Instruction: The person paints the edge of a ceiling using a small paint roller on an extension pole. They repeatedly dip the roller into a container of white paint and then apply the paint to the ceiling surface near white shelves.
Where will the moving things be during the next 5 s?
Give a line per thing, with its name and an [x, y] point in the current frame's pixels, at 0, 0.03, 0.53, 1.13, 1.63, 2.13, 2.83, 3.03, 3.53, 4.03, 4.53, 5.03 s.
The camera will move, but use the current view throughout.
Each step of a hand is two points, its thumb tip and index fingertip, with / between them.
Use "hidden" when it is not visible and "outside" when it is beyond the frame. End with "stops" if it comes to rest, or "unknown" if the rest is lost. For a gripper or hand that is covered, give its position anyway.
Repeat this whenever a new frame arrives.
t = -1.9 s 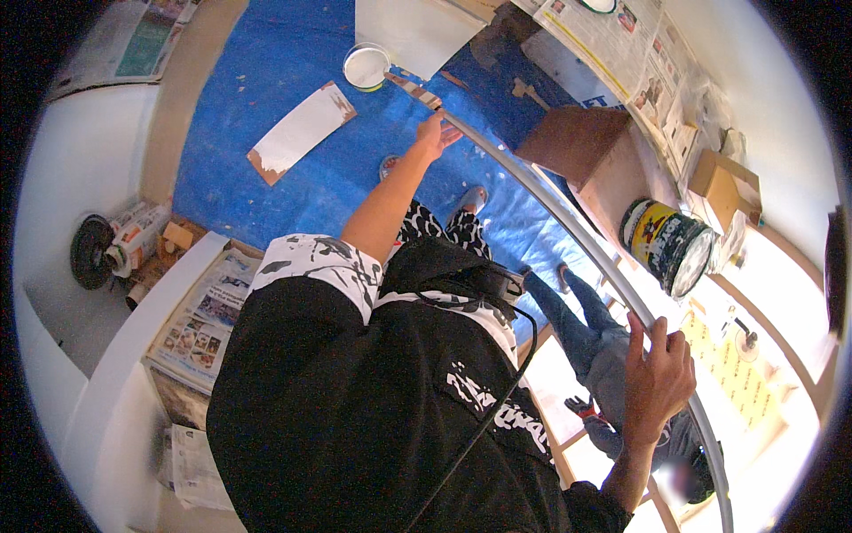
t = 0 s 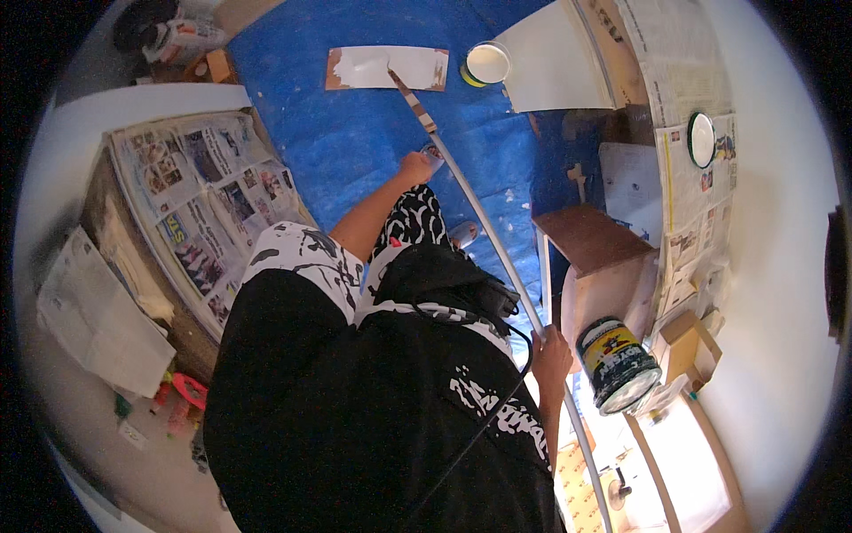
small paint roller on silver extension pole: [501, 249] [501, 251] [511, 268] [508, 239] [527, 252] [540, 263] [542, 237] [542, 245] [544, 239] [549, 239] [551, 247] [541, 240]
left hand: [428, 171]/[428, 172] [425, 174]/[424, 175] [390, 253]/[390, 249] [392, 229]/[392, 226] [485, 223]/[487, 207] [522, 229]/[515, 231] [511, 200]/[497, 190] [514, 206]/[503, 200] [522, 198]/[518, 195] [523, 206]/[514, 202] [531, 202]/[530, 202] [521, 198]/[515, 195]
right hand: [536, 332]/[547, 334] [536, 334]/[547, 335] [540, 336]/[547, 336] [534, 298]/[542, 295] [554, 308]/[560, 309] [571, 322]/[577, 323] [570, 289]/[576, 289] [575, 307]/[583, 309] [578, 301]/[585, 305] [578, 292]/[585, 292] [577, 297]/[584, 301] [571, 293]/[577, 295]

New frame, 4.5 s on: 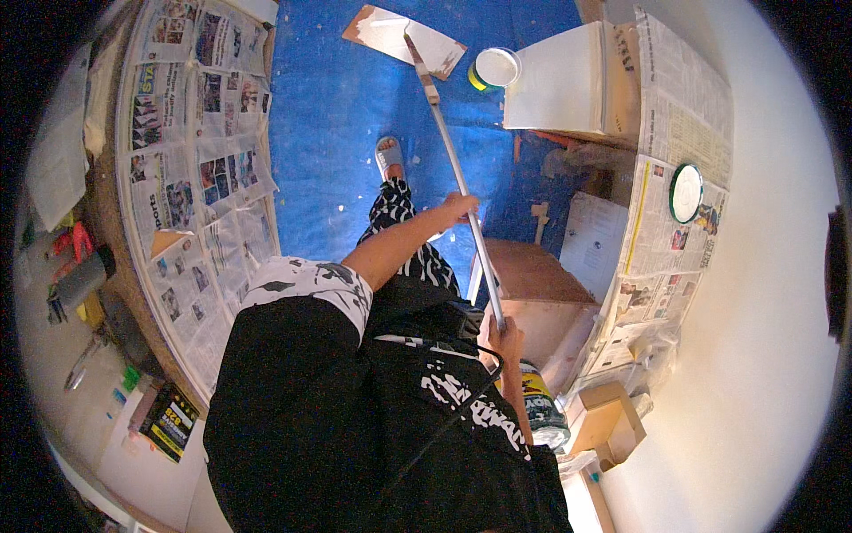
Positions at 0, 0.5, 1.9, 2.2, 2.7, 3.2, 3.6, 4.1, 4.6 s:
small paint roller on silver extension pole: [482, 253] [473, 242] [476, 252] [479, 270] [474, 224] [471, 262] [477, 261] [475, 250] [470, 246]
left hand: [478, 202]/[476, 203] [468, 193]/[464, 191] [471, 199]/[464, 203] [477, 216]/[471, 216] [463, 175]/[456, 177] [468, 210]/[461, 212] [475, 210]/[469, 211] [471, 197]/[462, 193] [460, 193]/[450, 188]
right hand: [492, 316]/[500, 325] [487, 309]/[494, 316] [488, 322]/[497, 330] [491, 345]/[497, 351] [484, 282]/[493, 281] [484, 333]/[492, 341] [489, 342]/[496, 350] [487, 315]/[494, 323] [488, 337]/[495, 344]

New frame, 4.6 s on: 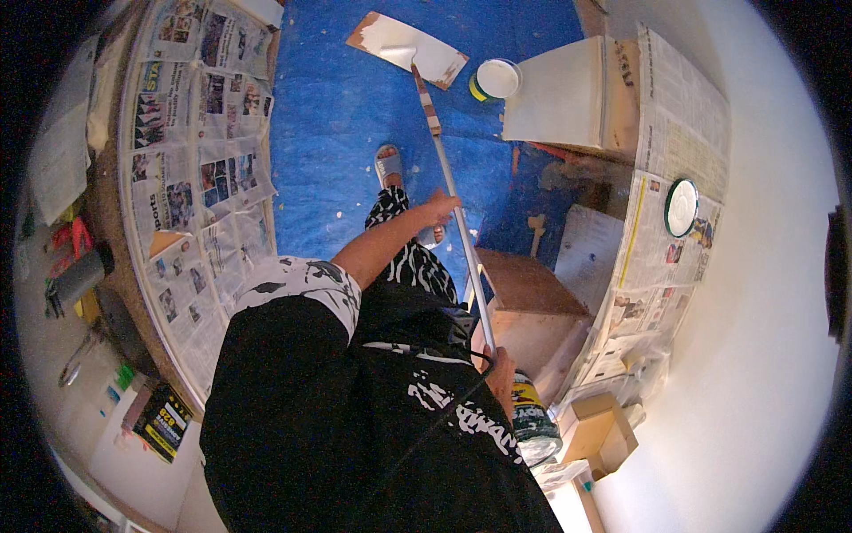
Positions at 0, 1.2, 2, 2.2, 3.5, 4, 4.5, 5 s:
small paint roller on silver extension pole: [470, 257] [467, 279] [517, 355] [523, 343] [545, 304] [553, 340] [519, 305] [454, 240]
left hand: [461, 204]/[451, 198] [464, 219]/[460, 223] [504, 175]/[507, 177] [510, 232]/[512, 234] [534, 193]/[531, 195] [550, 235]/[544, 238] [508, 204]/[502, 205] [436, 179]/[434, 169]
right hand: [486, 346]/[493, 353] [479, 363]/[485, 372] [527, 428]/[531, 436] [522, 472]/[526, 486] [555, 414]/[554, 441] [549, 484]/[543, 507] [526, 453]/[524, 474] [470, 320]/[476, 346]

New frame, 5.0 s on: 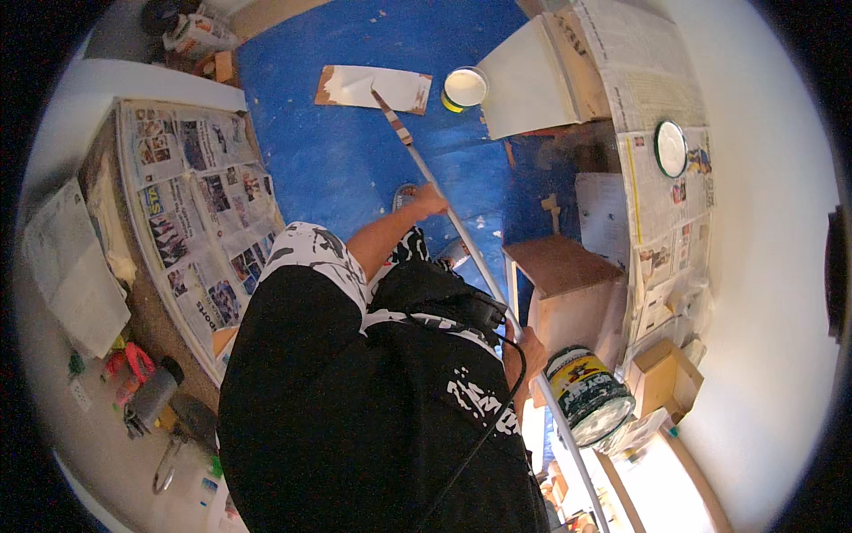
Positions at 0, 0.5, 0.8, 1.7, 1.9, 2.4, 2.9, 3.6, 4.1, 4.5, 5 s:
small paint roller on silver extension pole: [477, 257] [482, 274] [468, 250] [485, 267] [488, 266] [484, 243] [502, 215] [587, 180] [584, 164] [609, 167] [578, 151]
left hand: [442, 206]/[437, 198] [455, 225]/[455, 226] [439, 201]/[436, 203] [462, 214]/[459, 215] [466, 217]/[464, 218] [450, 189]/[448, 191] [466, 161]/[461, 164] [541, 152]/[539, 154] [534, 137]/[527, 140] [534, 120]/[528, 124] [428, 84]/[429, 86]
right hand: [512, 324]/[525, 343] [517, 347]/[528, 363] [504, 325]/[515, 340] [527, 353]/[537, 367] [531, 349]/[542, 365] [534, 325]/[545, 341] [559, 290]/[571, 302] [651, 229]/[657, 233] [654, 212]/[657, 212] [684, 224]/[688, 227] [682, 231]/[687, 230]

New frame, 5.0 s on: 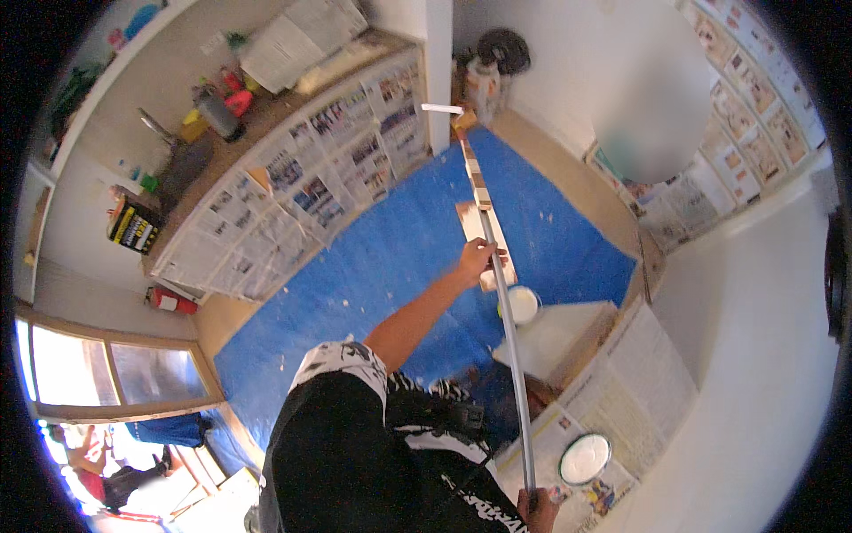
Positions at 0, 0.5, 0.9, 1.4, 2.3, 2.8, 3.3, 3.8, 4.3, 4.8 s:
small paint roller on silver extension pole: [514, 360] [444, 266] [348, 185] [173, 155] [44, 214] hidden hidden hidden hidden hidden
left hand: [495, 243]/[496, 247] [424, 132]/[427, 142] [304, 49]/[311, 57] [146, 12]/[157, 19] unknown
right hand: [523, 493]/[529, 497] [470, 500]/[474, 484] [459, 448]/[467, 444] [450, 479]/[453, 463] [111, 346]/[105, 300] [60, 347]/[49, 298] [152, 500]/[127, 465] outside outside [152, 519]/[140, 504]

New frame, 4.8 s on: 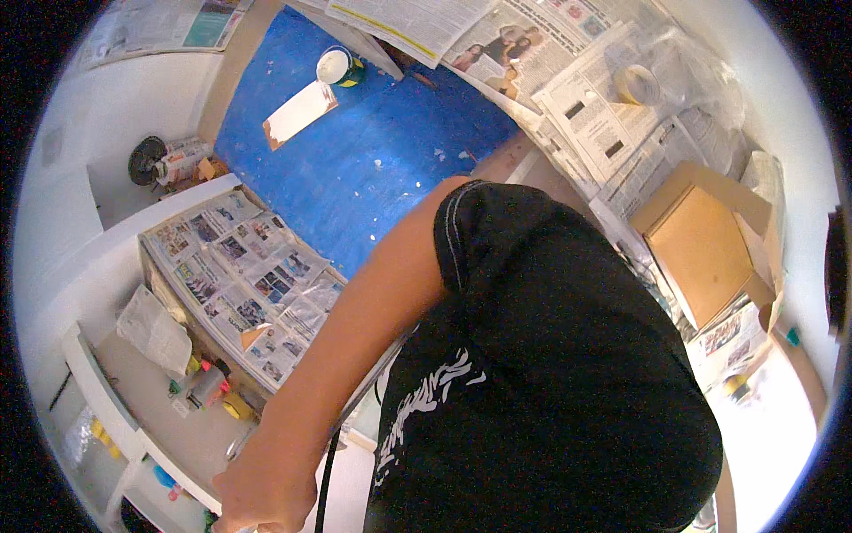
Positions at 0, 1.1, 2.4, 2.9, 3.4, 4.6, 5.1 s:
small paint roller on silver extension pole: hidden outside outside outside [158, 530] hidden hidden
left hand: [126, 487]/[118, 478] outside unknown
right hand: [270, 531]/[246, 523] [286, 476]/[253, 476] [261, 438]/[230, 430] [238, 432]/[236, 424] [209, 446]/[190, 444] unknown

